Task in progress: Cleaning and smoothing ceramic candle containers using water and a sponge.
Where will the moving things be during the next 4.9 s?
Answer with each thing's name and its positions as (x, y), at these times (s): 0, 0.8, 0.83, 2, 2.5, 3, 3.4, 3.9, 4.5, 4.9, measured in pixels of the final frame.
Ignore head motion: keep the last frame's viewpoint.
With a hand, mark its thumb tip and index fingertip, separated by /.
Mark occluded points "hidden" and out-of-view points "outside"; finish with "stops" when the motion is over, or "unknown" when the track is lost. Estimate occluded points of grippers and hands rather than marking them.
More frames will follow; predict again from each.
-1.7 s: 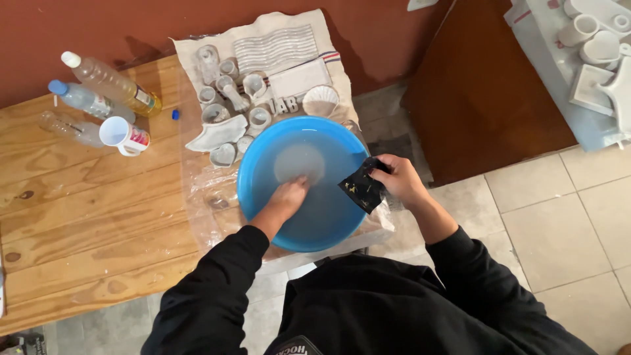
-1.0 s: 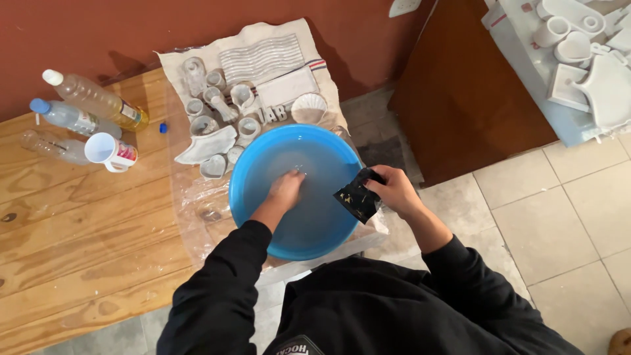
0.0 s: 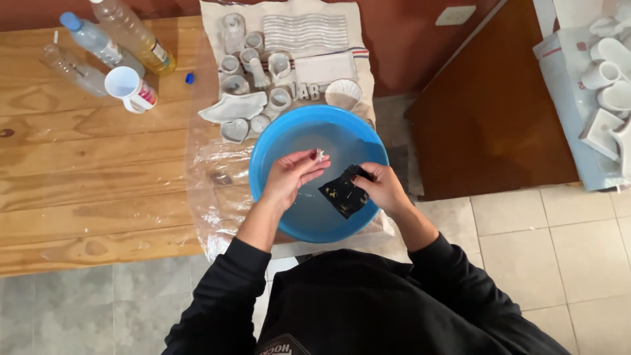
black and yellow sanding sponge: (345, 191) (344, 191) (343, 192) (323, 166) (322, 163) (322, 159) (321, 162) (314, 164) stops
small white ceramic star: (320, 155) (320, 158) (321, 157) (322, 160) (318, 165) (318, 166) (326, 158) (328, 161) (318, 171) (327, 160)
left hand: (312, 155)/(320, 153) (312, 152)/(322, 152) (308, 150)/(322, 151) (306, 161)/(318, 156) (299, 159)/(313, 155) (297, 160)/(313, 154) (298, 161)/(317, 156) (306, 161)/(318, 152) (300, 156)/(317, 149) (298, 157)/(315, 154)
right hand: (354, 179)/(349, 177) (353, 180)/(349, 178) (352, 181)/(348, 177) (325, 167)/(325, 161) (316, 175)/(322, 161) (319, 177)/(320, 165) (327, 168)/(330, 156) (328, 173)/(333, 159) (320, 182)/(321, 170) (329, 171)/(329, 158)

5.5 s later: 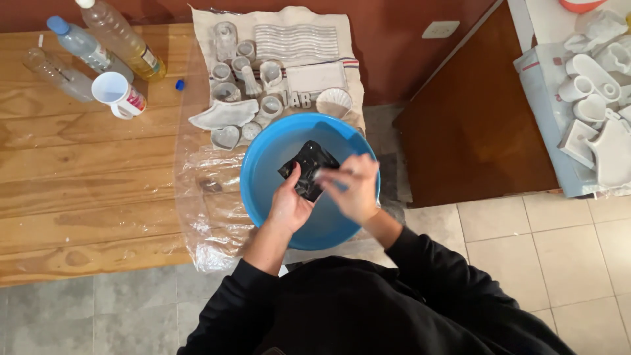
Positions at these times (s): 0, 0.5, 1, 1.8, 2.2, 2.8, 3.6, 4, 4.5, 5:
black and yellow sanding sponge: (309, 170) (308, 167) (310, 165) (283, 166) (285, 169) (282, 172) (284, 178) (283, 179) (272, 175) (269, 178)
small white ceramic star: (318, 176) (326, 163) (319, 175) (330, 190) (328, 184) (322, 171) (316, 84) (314, 58) (311, 53) (311, 53)
left hand: (295, 161)/(314, 156) (294, 162)/(311, 158) (292, 161)/(312, 156) (270, 162)/(285, 159) (271, 164)/(284, 162) (268, 165)/(282, 162) (268, 174)/(269, 170) (265, 175)/(267, 170) (259, 172)/(269, 165) (256, 173)/(268, 167)
right hand: (320, 184)/(319, 174) (327, 171)/(330, 161) (320, 187)/(319, 175) (333, 192)/(326, 190) (335, 196)/(331, 194) (332, 176)/(325, 168) (309, 53)/(306, 51) (315, 56)/(315, 52) (320, 153)/(314, 143) (311, 195)/(295, 142)

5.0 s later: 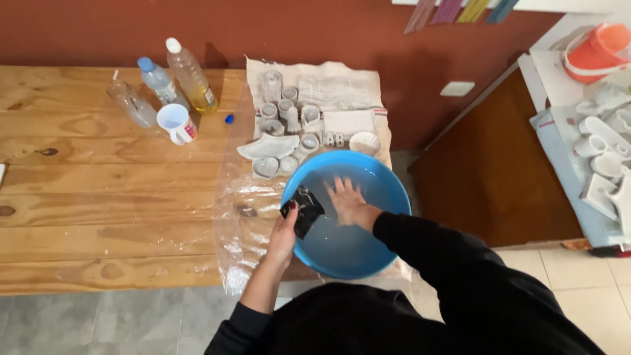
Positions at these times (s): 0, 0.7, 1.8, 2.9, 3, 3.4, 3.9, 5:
black and yellow sanding sponge: (303, 210) (294, 212) (351, 184) (366, 178) (372, 175) (345, 195) (341, 197) (331, 199)
round white ceramic container with scalloped rim: (341, 197) (347, 202) (339, 211) (336, 217) (337, 216) (338, 218) (340, 215) (337, 211)
left hand: (292, 204)/(301, 200) (284, 205)/(297, 203) (306, 192)/(336, 186) (304, 200)/(332, 195) (304, 200)/(332, 194) (306, 194)/(339, 191) (313, 192)/(335, 188) (318, 184)/(338, 186)
right hand: (338, 230)/(325, 179) (352, 201)/(348, 184) (370, 194)/(356, 193) (375, 187)/(389, 163) (379, 184)/(398, 157) (357, 211)/(348, 193) (345, 221)/(324, 193) (341, 217)/(315, 208)

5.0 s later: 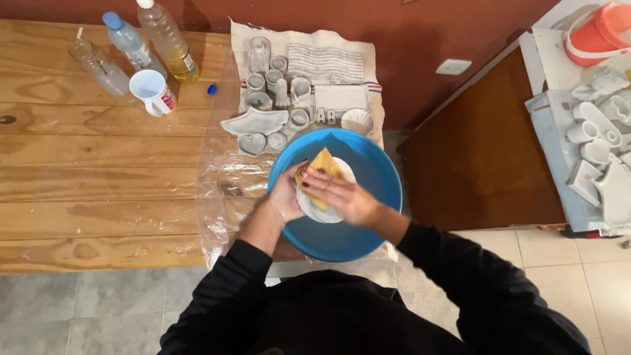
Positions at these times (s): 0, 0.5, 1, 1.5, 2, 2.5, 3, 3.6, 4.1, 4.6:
black and yellow sanding sponge: (320, 177) (322, 184) (328, 183) (343, 173) (340, 172) (339, 173) (347, 183) (346, 183) (348, 189) (352, 190)
left hand: (307, 162)/(328, 165) (311, 166)/(329, 175) (315, 165)/(332, 177) (308, 160)/(328, 167) (328, 200)/(323, 165) (324, 200)/(328, 168) (328, 206)/(328, 165) (339, 211)/(324, 155) (341, 206)/(322, 151) (342, 203)/(324, 151)
right hand: (329, 197)/(303, 187) (327, 204)/(306, 199) (333, 208)/(310, 196) (350, 183)/(339, 168) (350, 187)/(330, 169) (342, 190)/(327, 176) (353, 187)/(341, 164) (353, 193)/(347, 161) (351, 191)/(349, 166) (354, 191)/(350, 165)

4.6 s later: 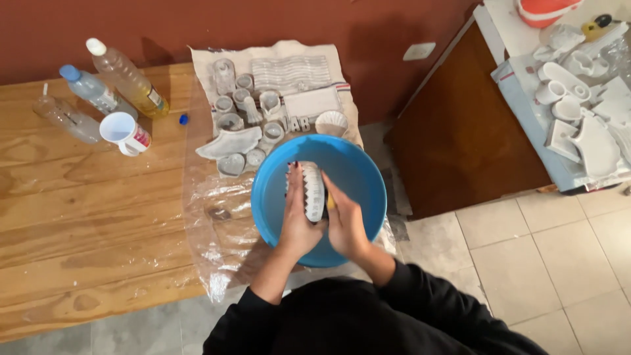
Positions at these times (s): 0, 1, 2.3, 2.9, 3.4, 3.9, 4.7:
black and yellow sanding sponge: (329, 198) (331, 196) (348, 187) (342, 197) (331, 191) (328, 210) (337, 197)
round white ceramic container with scalloped rim: (309, 191) (314, 192) (306, 201) (311, 198) (301, 198) (297, 202) (284, 190)
left hand: (325, 212)/(295, 165) (329, 214)/(298, 166) (315, 213)/(296, 164) (308, 214)/(306, 174) (305, 217)/(300, 188) (270, 194)/(289, 183) (275, 190)/(277, 175)
right hand: (331, 198)/(323, 174) (334, 199)/(325, 171) (359, 186)/(350, 171) (334, 199)/(331, 187) (337, 199)/(326, 179) (338, 217)/(316, 208) (348, 206)/(327, 193)

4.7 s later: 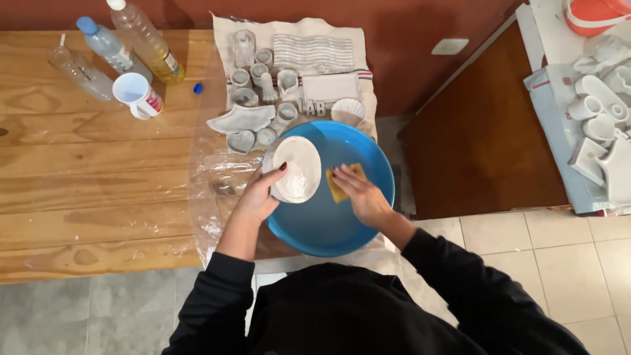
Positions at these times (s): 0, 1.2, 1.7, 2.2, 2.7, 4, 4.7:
black and yellow sanding sponge: (344, 182) (316, 195) (338, 178) (324, 181) (353, 161) (319, 160) (321, 168)
round white ceramic container with scalloped rim: (292, 170) (296, 169) (292, 174) (308, 179) (313, 181) (309, 182) (303, 174)
left hand: (282, 168)/(285, 153) (283, 160)/(291, 152) (294, 187)/(290, 162) (321, 200)/(317, 171) (309, 193)/(308, 169) (326, 190)/(318, 172) (326, 182)/(311, 167)
right hand: (355, 193)/(334, 177) (327, 208)/(308, 186) (348, 184)/(344, 174) (332, 185)/(319, 160) (365, 151)/(344, 141) (324, 171)/(319, 167) (326, 180)/(321, 175)

